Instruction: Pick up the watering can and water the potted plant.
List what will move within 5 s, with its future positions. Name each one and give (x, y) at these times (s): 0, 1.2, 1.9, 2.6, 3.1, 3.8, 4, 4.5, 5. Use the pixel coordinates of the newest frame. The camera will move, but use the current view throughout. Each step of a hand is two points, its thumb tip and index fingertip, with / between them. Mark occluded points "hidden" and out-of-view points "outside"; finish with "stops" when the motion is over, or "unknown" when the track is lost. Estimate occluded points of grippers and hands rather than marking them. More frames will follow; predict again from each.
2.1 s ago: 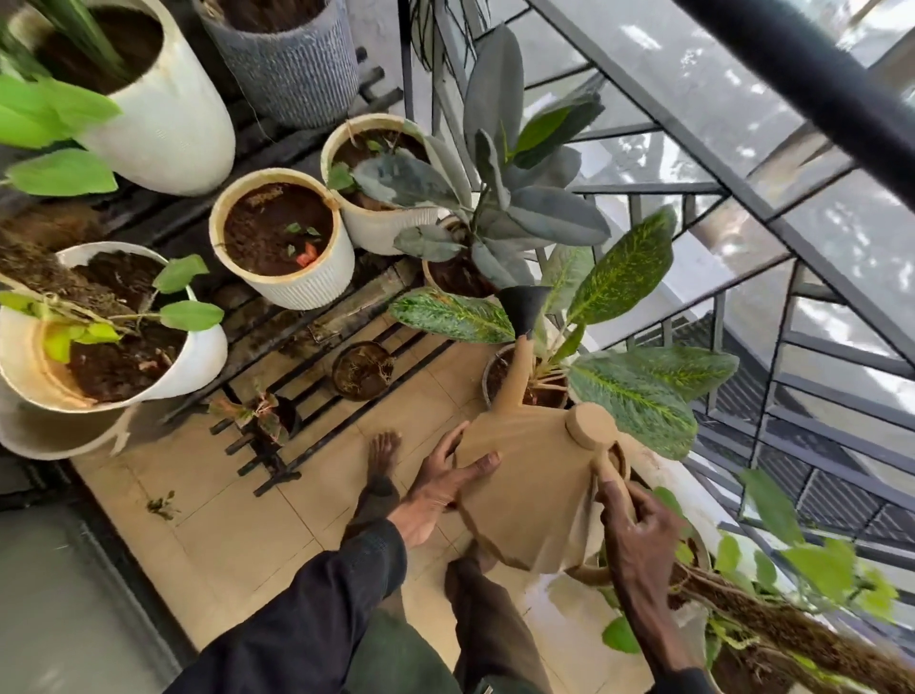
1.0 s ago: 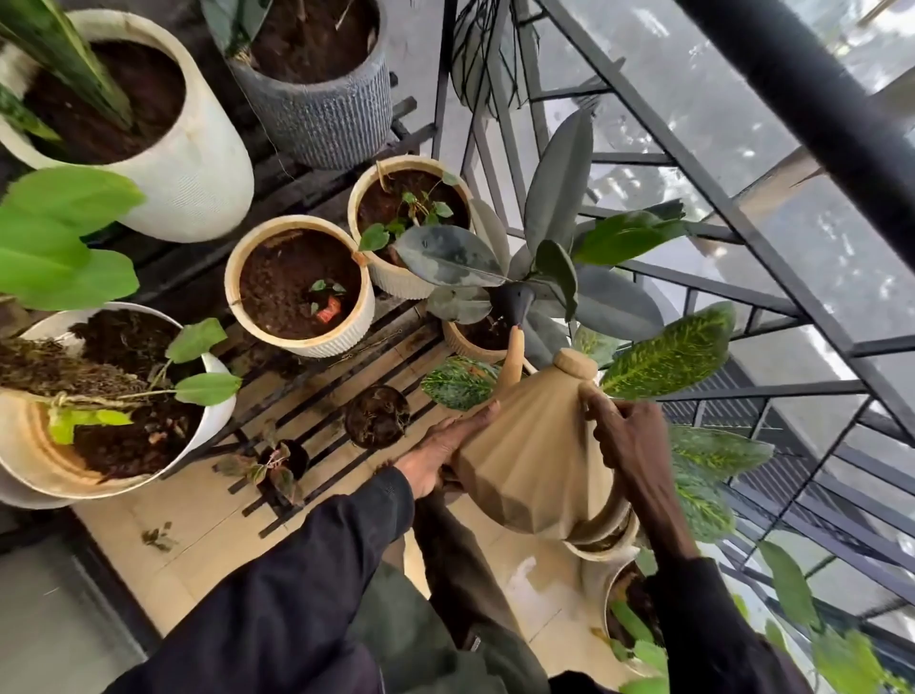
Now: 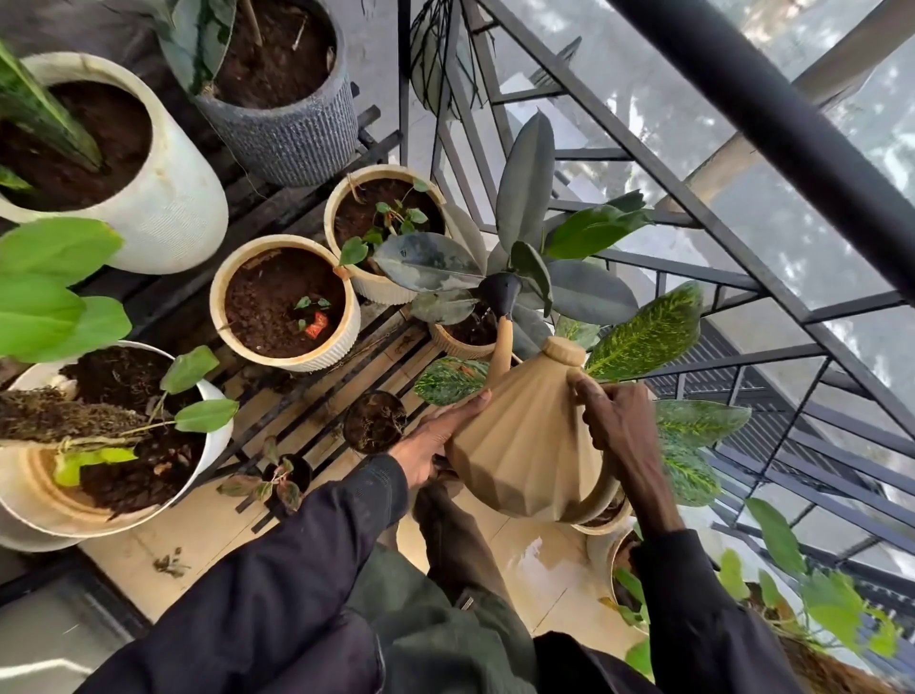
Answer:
tan watering can with black nozzle: (529, 434) (524, 433) (517, 438) (519, 458) (508, 456) (442, 381) (432, 343) (441, 263) (447, 231)
left hand: (491, 393)/(477, 407) (486, 394)/(477, 406) (486, 401)/(466, 408) (492, 426)/(461, 404) (480, 426)/(452, 394) (384, 342)/(363, 333) (362, 311)/(366, 322) (364, 243)/(392, 282) (369, 212)/(392, 256)
right hand: (575, 371)/(587, 412) (576, 371)/(585, 415) (576, 382)/(578, 427) (591, 425)/(585, 473) (588, 430)/(575, 470) (506, 308)/(521, 363) (467, 243)/(495, 303) (449, 149)/(466, 169) (445, 111)/(453, 125)

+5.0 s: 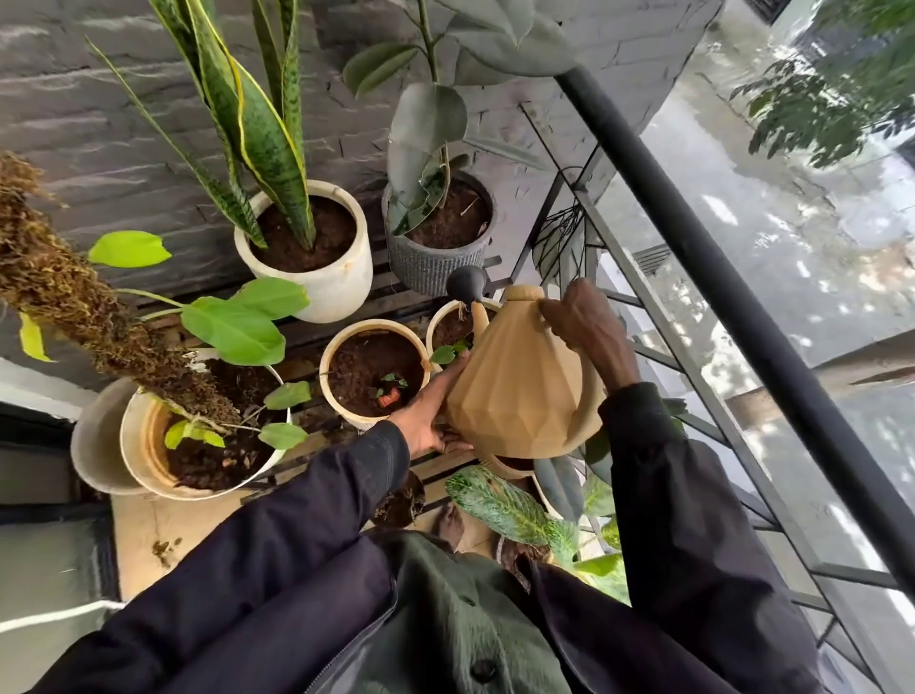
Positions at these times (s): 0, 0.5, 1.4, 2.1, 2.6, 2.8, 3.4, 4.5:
tan watering can with black nozzle: (520, 381) (524, 376) (523, 386) (516, 410) (512, 411) (514, 413) (522, 417) (522, 301)
left hand: (474, 351)/(476, 381) (474, 352)/(475, 380) (477, 357)/(474, 390) (487, 380)/(467, 383) (486, 388)/(459, 376) (481, 385)/(465, 378) (488, 390)/(471, 378) (460, 285)/(459, 314)
right hand: (547, 307)/(549, 318) (546, 298)/(551, 308) (549, 315)/(558, 334) (566, 360)/(577, 400) (570, 376)/(578, 414) (576, 379)/(577, 422) (584, 394)/(574, 407) (558, 216)/(574, 231)

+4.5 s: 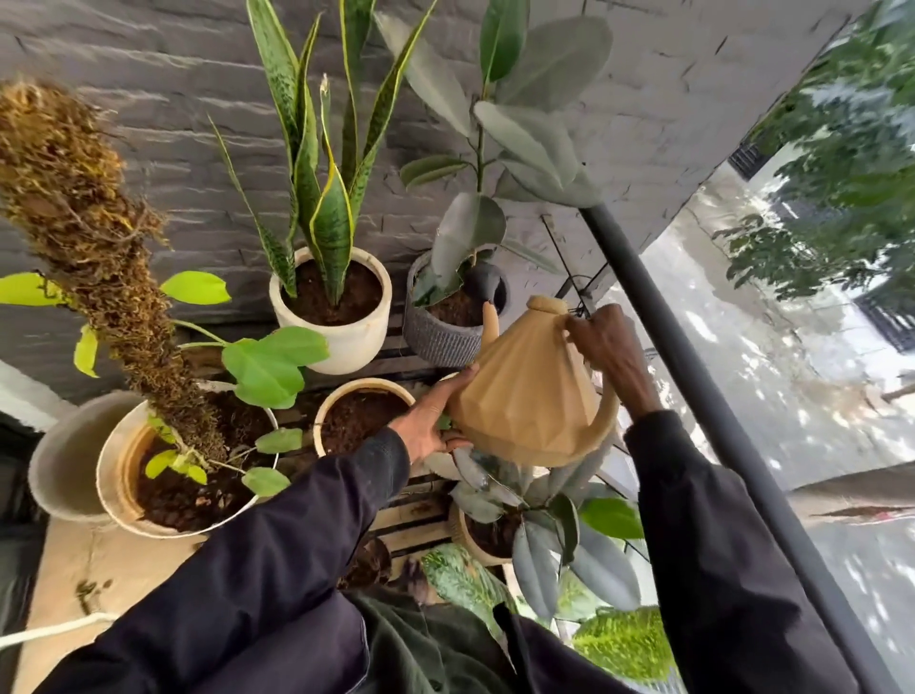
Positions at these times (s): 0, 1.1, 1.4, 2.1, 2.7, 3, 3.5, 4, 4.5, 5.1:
tan watering can with black nozzle: (532, 389) (547, 338) (549, 337) (552, 343) (539, 372) (537, 378) (535, 380) (536, 379) (533, 391) (460, 393)
left hand: (481, 367)/(471, 391) (503, 332)/(497, 357) (505, 329)/(500, 357) (506, 335)/(498, 361) (505, 351)/(483, 369) (501, 355)/(489, 358) (509, 350)/(473, 350) (509, 352)/(470, 346) (502, 363)/(469, 357) (422, 384)/(402, 381)
right hand: (574, 322)/(585, 336) (568, 268)/(572, 282) (568, 264)/(574, 277) (574, 273)/(581, 290) (584, 320)/(586, 354) (586, 332)/(587, 365) (593, 337)/(589, 374) (592, 336)/(590, 377) (592, 344)/(587, 384) (492, 329)/(508, 363)

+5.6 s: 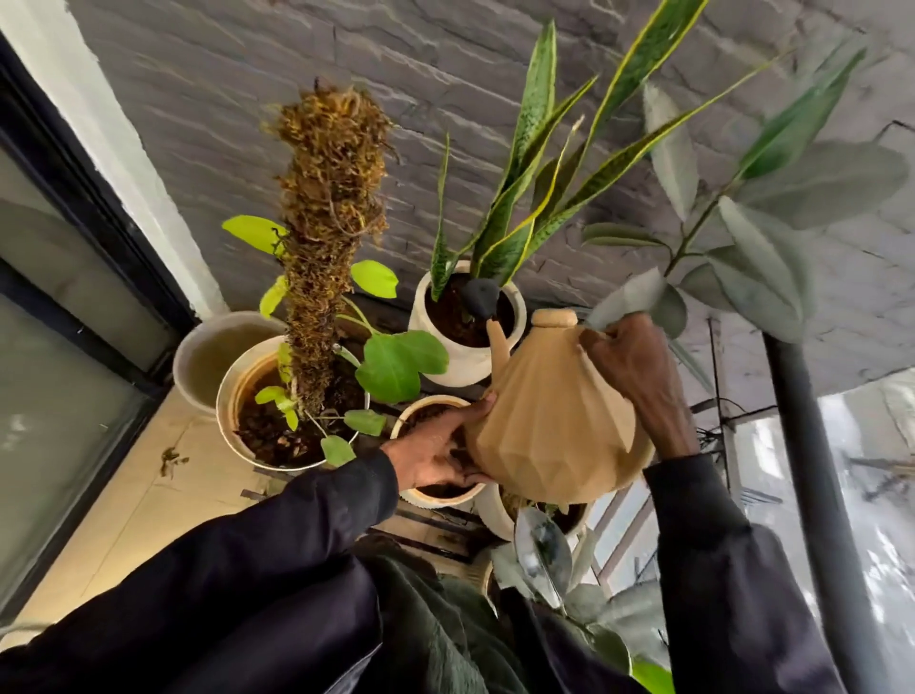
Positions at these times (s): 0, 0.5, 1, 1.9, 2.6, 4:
tan watering can with black nozzle: (553, 415) (560, 391) (562, 387) (555, 416) (534, 436) (537, 499)
left hand: (496, 403)/(494, 424) (501, 384)/(500, 411) (508, 380)/(503, 405) (507, 406)/(491, 423) (501, 419)/(479, 407) (505, 479)/(475, 461)
right hand: (583, 331)/(601, 355) (581, 303)/(611, 318) (582, 295)/(606, 313) (593, 352)/(607, 382) (593, 394)/(598, 431) (606, 462)/(604, 500)

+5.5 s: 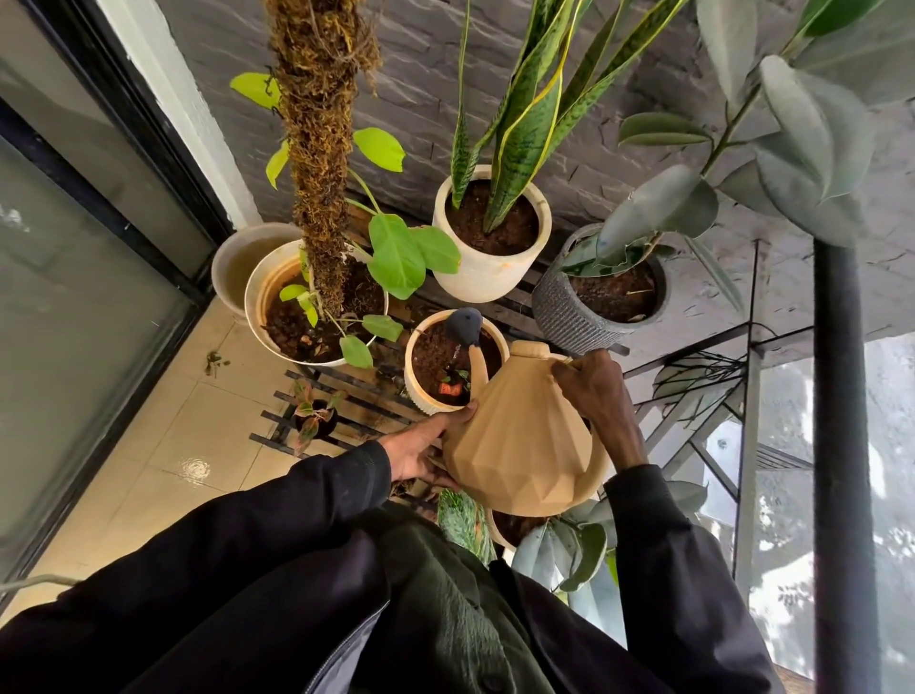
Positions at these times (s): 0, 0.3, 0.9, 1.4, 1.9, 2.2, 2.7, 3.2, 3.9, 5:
tan watering can with black nozzle: (520, 435) (519, 434) (519, 434) (522, 437) (522, 447) (521, 454) (522, 454) (519, 449) (428, 460) (302, 409)
left hand: (482, 409)/(462, 434) (481, 409)/(461, 435) (479, 411)/(460, 433) (481, 414)/(463, 435) (493, 427)/(471, 427) (500, 432)/(468, 421) (495, 436)/(470, 413) (493, 432)/(461, 404) (404, 445)/(382, 420) (244, 392)/(269, 415)
right hand: (555, 365)/(571, 386) (552, 364)/(566, 385) (551, 363)/(570, 379) (557, 373)/(576, 384) (569, 407)/(579, 443) (572, 424)/(580, 461) (581, 438)/(576, 445) (580, 434)/(577, 444) (483, 441)/(480, 453) (306, 323)/(326, 344)

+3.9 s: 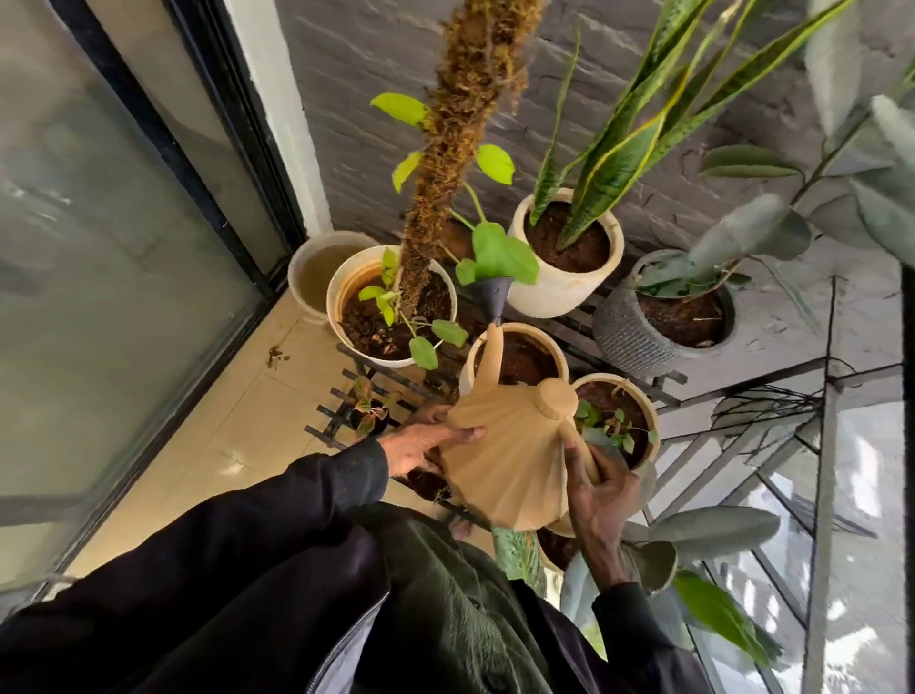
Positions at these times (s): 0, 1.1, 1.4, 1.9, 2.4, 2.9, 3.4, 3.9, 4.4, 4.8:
tan watering can with black nozzle: (510, 452) (397, 392) (396, 381) (403, 381) (406, 381) (406, 383) (398, 392) (384, 397) (375, 394) (370, 404)
left hand: (488, 436)/(460, 413) (351, 370)/(358, 398) (345, 360)/(357, 391) (356, 366)/(360, 398) (359, 367)/(361, 403) (360, 366)/(362, 393) (361, 375)/(353, 390) (363, 380)/(353, 380) (353, 380)/(342, 364) (351, 388)/(339, 366)
right hand: (571, 436)/(564, 448) (411, 313)/(428, 333) (401, 299)/(428, 305) (404, 298)/(431, 305) (408, 298)/(434, 300) (420, 309)/(441, 332) (428, 344)/(434, 360) (424, 356)/(436, 386) (411, 369)/(421, 402) (415, 386)/(422, 419)

